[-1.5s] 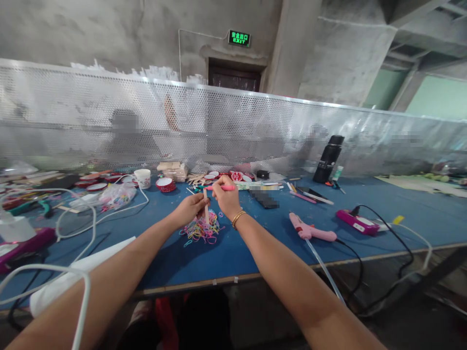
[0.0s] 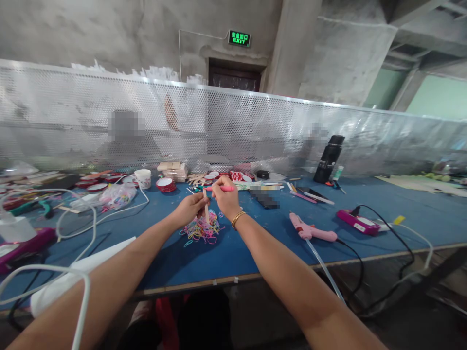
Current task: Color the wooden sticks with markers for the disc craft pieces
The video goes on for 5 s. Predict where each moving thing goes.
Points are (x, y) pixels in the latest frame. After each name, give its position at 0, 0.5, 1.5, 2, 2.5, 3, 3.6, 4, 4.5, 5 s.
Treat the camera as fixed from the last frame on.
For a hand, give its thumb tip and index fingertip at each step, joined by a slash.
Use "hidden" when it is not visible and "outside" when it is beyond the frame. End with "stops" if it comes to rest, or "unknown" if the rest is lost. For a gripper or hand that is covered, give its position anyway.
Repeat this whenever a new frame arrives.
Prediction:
pink marker: (220, 189) (221, 188) (221, 188) (221, 188) (219, 185) (218, 188) (223, 183) (231, 181) (219, 187) (219, 186)
right hand: (215, 184)/(217, 189) (216, 184)/(217, 189) (215, 184)/(217, 189) (215, 183)/(217, 189) (209, 183)/(210, 183) (205, 191)/(209, 184) (215, 180)/(212, 180) (225, 177)/(225, 179) (214, 185)/(215, 189) (214, 185)/(216, 188)

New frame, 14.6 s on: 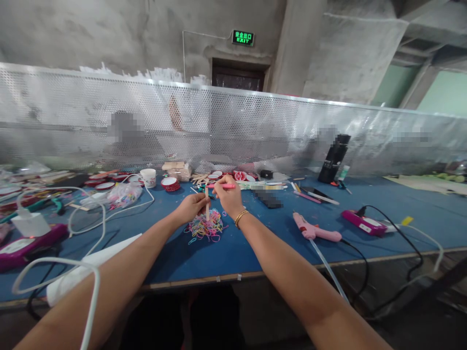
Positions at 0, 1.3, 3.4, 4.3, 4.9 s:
white paper sheet: (93, 265) (93, 265) (108, 270) (125, 280) (125, 280)
left hand: (212, 198)/(208, 207) (213, 192)/(211, 201) (162, 243)/(154, 243) (199, 176)/(201, 183) (220, 201)/(215, 203)

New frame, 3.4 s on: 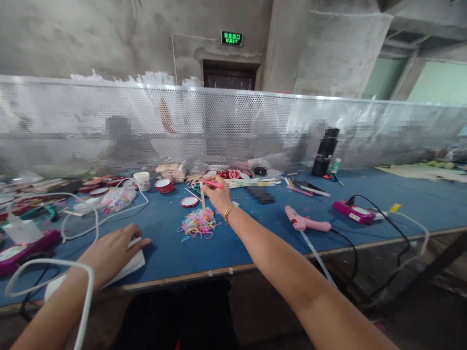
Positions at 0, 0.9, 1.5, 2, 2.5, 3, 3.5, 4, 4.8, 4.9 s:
white paper sheet: (102, 272) (120, 282) stops
left hand: (154, 243)/(146, 243) (190, 176)/(193, 182) (211, 199)/(206, 201) (208, 195)/(206, 200) (210, 200)/(202, 199) stops

